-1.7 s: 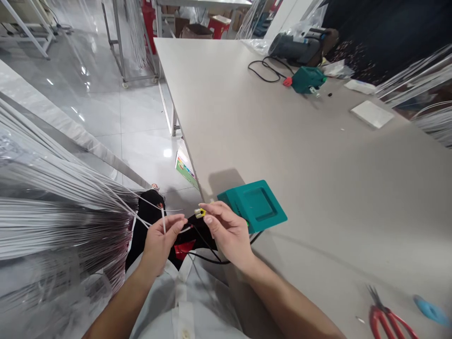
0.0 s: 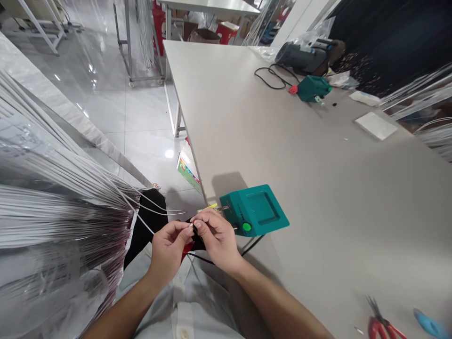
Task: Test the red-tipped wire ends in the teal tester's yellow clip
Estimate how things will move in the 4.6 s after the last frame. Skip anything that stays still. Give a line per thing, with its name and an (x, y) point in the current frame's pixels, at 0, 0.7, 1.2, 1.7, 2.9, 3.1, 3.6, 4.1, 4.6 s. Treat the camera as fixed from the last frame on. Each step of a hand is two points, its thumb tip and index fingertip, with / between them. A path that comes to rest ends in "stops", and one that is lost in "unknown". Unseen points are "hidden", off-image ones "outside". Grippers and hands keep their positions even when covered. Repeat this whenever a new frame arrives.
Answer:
single white wire: (145, 224) (144, 219) (147, 222) (145, 228) (145, 228) (146, 224) (152, 223) (154, 226) (150, 223)
left hand: (192, 228)/(192, 230) (187, 235)/(188, 238) (187, 229)/(186, 232) (187, 230)/(189, 232) (189, 227)/(187, 227) (188, 223)/(183, 206) (201, 219)/(195, 202) (203, 221)/(197, 204) (196, 222)/(189, 206)
right hand: (198, 220)/(192, 225) (192, 235)/(188, 239) (189, 222)/(183, 228) (189, 227)/(191, 230) (200, 231)/(200, 233) (212, 219)/(208, 206) (221, 206)/(223, 212) (219, 212)/(220, 206) (216, 216)/(214, 199)

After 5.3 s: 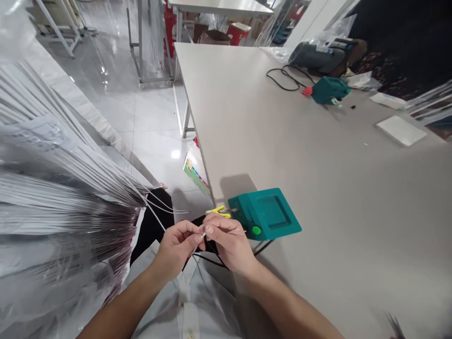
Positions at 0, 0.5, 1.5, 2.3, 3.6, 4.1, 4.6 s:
single white wire: (157, 218) (148, 215) (142, 178) (142, 180) hidden hidden hidden
labelled bundle of red-tipped white wires: (60, 146) (60, 146) (68, 152) (77, 155) (126, 107) (64, 211) (67, 243)
left hand: (204, 234)/(201, 239) (182, 222)/(183, 212) (108, 205)/(88, 197) (130, 192)/(126, 190) (179, 144)/(175, 141) (126, 226)/(126, 226) (150, 263)/(135, 244)
right hand: (205, 226)/(204, 240) (175, 232)/(167, 212) (155, 190)/(151, 189) (157, 190)/(148, 178) (177, 181)/(154, 188) (181, 190)/(166, 195) (153, 206)/(153, 200)

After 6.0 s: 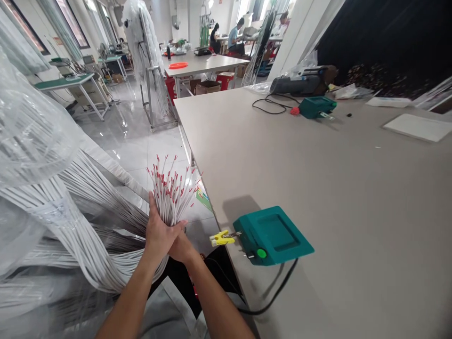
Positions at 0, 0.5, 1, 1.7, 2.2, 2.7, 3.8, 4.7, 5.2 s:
labelled bundle of red-tipped white wires: (88, 254) (86, 251) (83, 254) (74, 286) (115, 255) (122, 255) (123, 250) stops
left hand: (183, 218)/(149, 191) (173, 218)/(167, 206) (176, 237)/(173, 226) (186, 282)/(184, 260) (191, 262)/(188, 246) (194, 269)/(191, 253) (188, 254)/(187, 243) (187, 258)/(185, 246) (192, 265)/(188, 251)

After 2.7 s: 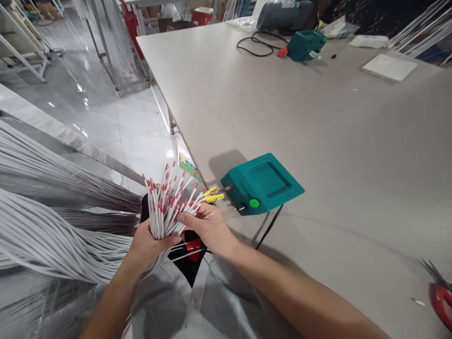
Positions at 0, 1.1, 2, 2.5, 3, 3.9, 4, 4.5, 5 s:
labelled bundle of red-tipped white wires: (60, 245) (71, 235) (74, 228) (76, 230) (80, 223) (68, 173) stops
single white wire: hidden hidden (183, 196) (189, 202) (183, 218) (169, 206) (167, 205) (161, 201) (161, 202)
left hand: (180, 235)/(175, 220) (171, 221)/(169, 210) (171, 225)/(168, 213) (177, 231)/(172, 218) (176, 225)/(171, 213) (184, 220)/(186, 216) (183, 219)/(186, 218) (174, 214)/(180, 215) (176, 220)/(182, 225)
right hand: (178, 217)/(174, 212) (177, 215)/(171, 200) (178, 211)/(173, 204) (182, 212)/(180, 217) (188, 212)/(183, 223) (180, 210)/(180, 217) (181, 209)/(180, 217) (181, 208)/(177, 199) (181, 213)/(178, 221)

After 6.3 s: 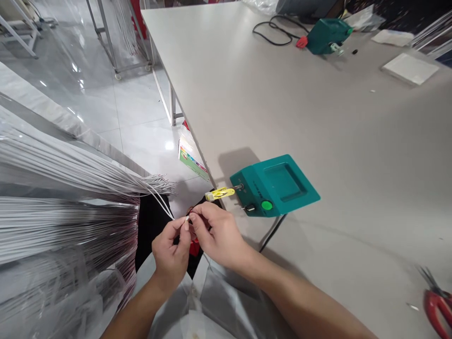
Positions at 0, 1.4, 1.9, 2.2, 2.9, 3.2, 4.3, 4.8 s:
left hand: (186, 225)/(189, 221) (184, 231)/(189, 228) (184, 227)/(188, 224) (181, 223)/(184, 220) (189, 223)/(191, 221) (196, 226)/(198, 224) (203, 204)/(203, 188) (206, 204)/(206, 189)
right hand: (193, 215)/(192, 223) (191, 225)/(185, 222) (191, 222)/(192, 226) (197, 219)/(192, 218) (206, 215)/(200, 216) (200, 222)/(198, 224) (230, 194)/(223, 187) (233, 187)/(232, 192)

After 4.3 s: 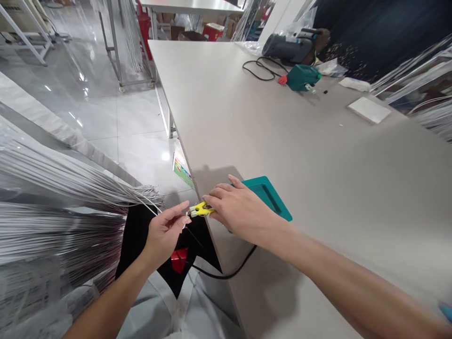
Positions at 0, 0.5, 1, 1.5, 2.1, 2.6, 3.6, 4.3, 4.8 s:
labelled bundle of red-tipped white wires: (67, 179) (67, 179) (67, 179) (67, 179) (67, 179) (67, 179) (67, 179) (48, 120) (39, 114)
single white wire: (151, 208) (151, 208) (152, 206) (149, 210) (149, 218) (151, 218) hidden hidden hidden
left hand: (187, 218)/(187, 203) (189, 218)/(190, 203) (188, 217)/(190, 205) (182, 222)/(183, 207) (183, 241)/(192, 235) (184, 239)/(189, 217) (115, 200)/(100, 184) (64, 183)/(27, 181) (92, 184)/(85, 182)
right hand: (212, 210)/(206, 202) (215, 203)/(214, 208) (213, 208)/(207, 200) (201, 223)/(199, 201) (191, 235)/(200, 241) (187, 237)/(194, 234) (72, 201)/(71, 147) (74, 145)/(83, 136) (73, 148)/(80, 137)

